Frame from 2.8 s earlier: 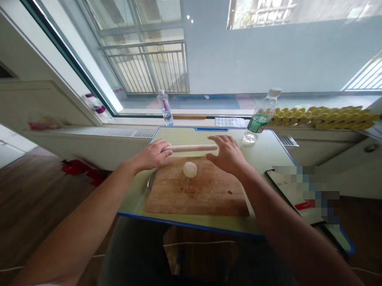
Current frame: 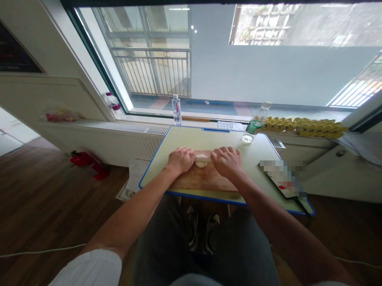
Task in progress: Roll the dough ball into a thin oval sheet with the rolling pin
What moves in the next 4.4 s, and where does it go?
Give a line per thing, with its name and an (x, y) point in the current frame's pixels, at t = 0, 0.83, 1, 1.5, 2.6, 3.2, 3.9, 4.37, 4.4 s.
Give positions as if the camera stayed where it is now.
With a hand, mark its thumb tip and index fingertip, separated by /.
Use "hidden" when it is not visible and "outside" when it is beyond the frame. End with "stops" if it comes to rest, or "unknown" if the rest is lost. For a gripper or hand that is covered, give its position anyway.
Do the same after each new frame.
left hand: (193, 153)/(193, 155) (194, 151)/(195, 150) (192, 151)/(193, 149) (191, 153)/(193, 150) (193, 148)/(195, 147) (192, 150)/(196, 151) (192, 150)/(192, 154) (191, 149)/(190, 153) (191, 148)/(190, 152)
right hand: (213, 155)/(215, 156) (214, 152)/(214, 151) (214, 151)/(215, 148) (216, 155)/(216, 156) (215, 150)/(216, 149) (218, 153)/(219, 157) stops

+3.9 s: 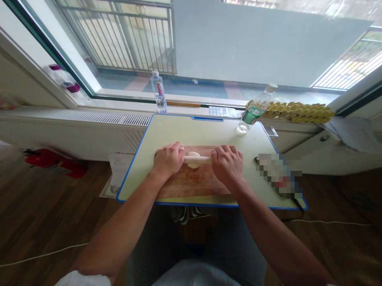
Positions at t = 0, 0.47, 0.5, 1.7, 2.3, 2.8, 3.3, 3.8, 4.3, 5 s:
left hand: (181, 147)/(181, 151) (180, 146)/(178, 150) (180, 145)/(178, 149) (180, 149)/(178, 156) (181, 148)/(179, 153) (183, 144)/(185, 141) (184, 157)/(186, 151) (184, 156)/(185, 150) (184, 145)/(186, 141) (186, 145)/(186, 142)
right hand: (214, 150)/(214, 156) (213, 150)/(213, 158) (213, 148)/(213, 157) (210, 153)/(211, 158) (211, 149)/(212, 158) (210, 147)/(210, 150) (207, 157)/(208, 154) (209, 158)/(211, 152) (209, 148)/(212, 144) (209, 151)/(210, 150)

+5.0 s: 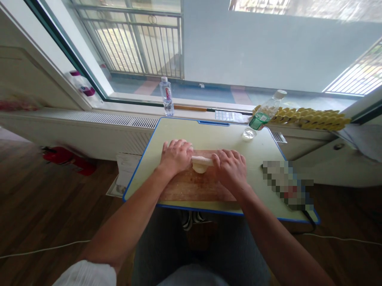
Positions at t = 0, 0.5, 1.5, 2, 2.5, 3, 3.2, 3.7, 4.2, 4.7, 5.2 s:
wooden rolling pin: (202, 160) (202, 156) (201, 165) (201, 157) (202, 158) (204, 165) (203, 156) (203, 163) (204, 167) (224, 163) (228, 167)
left hand: (191, 149)/(191, 146) (192, 143)/(193, 142) (190, 156)/(191, 151) (193, 145)/(195, 143) (193, 148)/(194, 142) (193, 158)/(193, 151) (196, 146)/(196, 141) (195, 157)/(195, 150) (194, 160)/(195, 153) (202, 175)/(210, 150) (206, 180)/(198, 154)
right hand: (215, 155)/(215, 155) (214, 148)/(217, 146) (212, 166)/(216, 156) (213, 150)/(215, 148) (212, 152)/(215, 148) (210, 170)/(217, 156) (212, 152)/(215, 148) (210, 164)/(215, 153) (212, 175)/(212, 165) (237, 172)/(236, 167) (243, 182)/(241, 176)

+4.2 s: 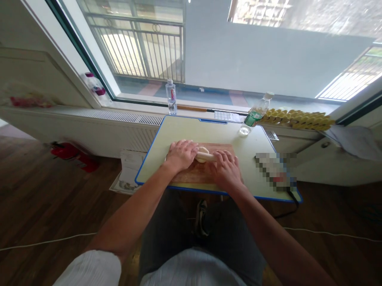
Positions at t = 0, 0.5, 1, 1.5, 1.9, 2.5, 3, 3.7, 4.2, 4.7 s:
wooden rolling pin: (205, 156) (222, 153) (226, 157) (229, 150) (230, 146) (232, 147) (209, 153) (203, 156) stops
left hand: (197, 149)/(197, 145) (203, 161)/(210, 142) (206, 166)/(200, 144) (220, 170)/(222, 166) (233, 167)/(231, 166) (221, 182)/(219, 179) (192, 144)/(193, 140) (195, 148)/(195, 145) (195, 142)/(195, 139) (196, 145)/(197, 141)
right hand: (212, 162)/(212, 155) (233, 160)/(233, 156) (238, 168)/(237, 165) (240, 162)/(240, 160) (241, 157)/(241, 155) (241, 158)/(242, 156) (220, 161)/(219, 157) (210, 152)/(212, 148) (211, 146)/(210, 147) (212, 150)/(212, 148)

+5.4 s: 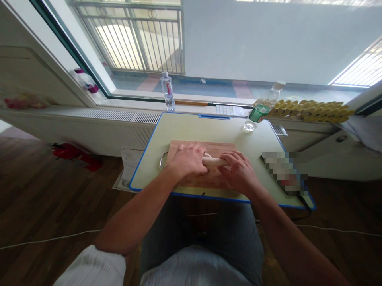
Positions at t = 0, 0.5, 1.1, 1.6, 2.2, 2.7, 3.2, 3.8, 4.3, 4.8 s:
wooden rolling pin: (212, 161) (207, 161) (206, 167) (206, 156) (205, 162) (206, 168) (205, 160) (205, 158) (205, 154) (205, 154)
left hand: (207, 168)/(207, 157) (196, 147)/(194, 146) (195, 156)/(195, 153) (196, 145)/(197, 144) (196, 153)/(196, 149) (194, 163)/(195, 152) (194, 152)/(195, 144) (193, 151)/(195, 144) (195, 144)/(195, 139) (195, 146)/(195, 141)
right hand: (221, 166)/(218, 161) (214, 163)/(214, 155) (216, 166)/(219, 153) (216, 151)/(216, 150) (216, 159)/(218, 150) (217, 170)/(220, 156) (216, 158)/(220, 149) (217, 157)/(220, 150) (215, 147)/(217, 146) (216, 146)/(217, 146)

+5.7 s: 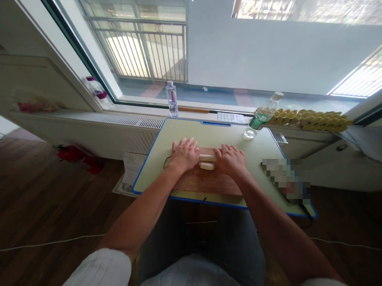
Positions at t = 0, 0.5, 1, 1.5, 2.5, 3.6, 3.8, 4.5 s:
wooden rolling pin: (207, 157) (207, 160) (207, 159) (208, 159) (207, 166) (206, 165) (207, 161) (207, 170)
left hand: (197, 149)/(197, 144) (202, 143)/(195, 139) (201, 145)/(196, 140) (201, 145)/(198, 139) (199, 154)/(197, 146) (198, 156)/(197, 149) (198, 150)/(196, 143) (199, 159)/(197, 152)
right hand: (217, 151)/(220, 148) (215, 146)/(221, 140) (216, 145)/(223, 140) (216, 146)/(222, 142) (218, 157)/(221, 150) (216, 157)/(220, 149) (216, 150)/(219, 144) (217, 161)/(220, 154)

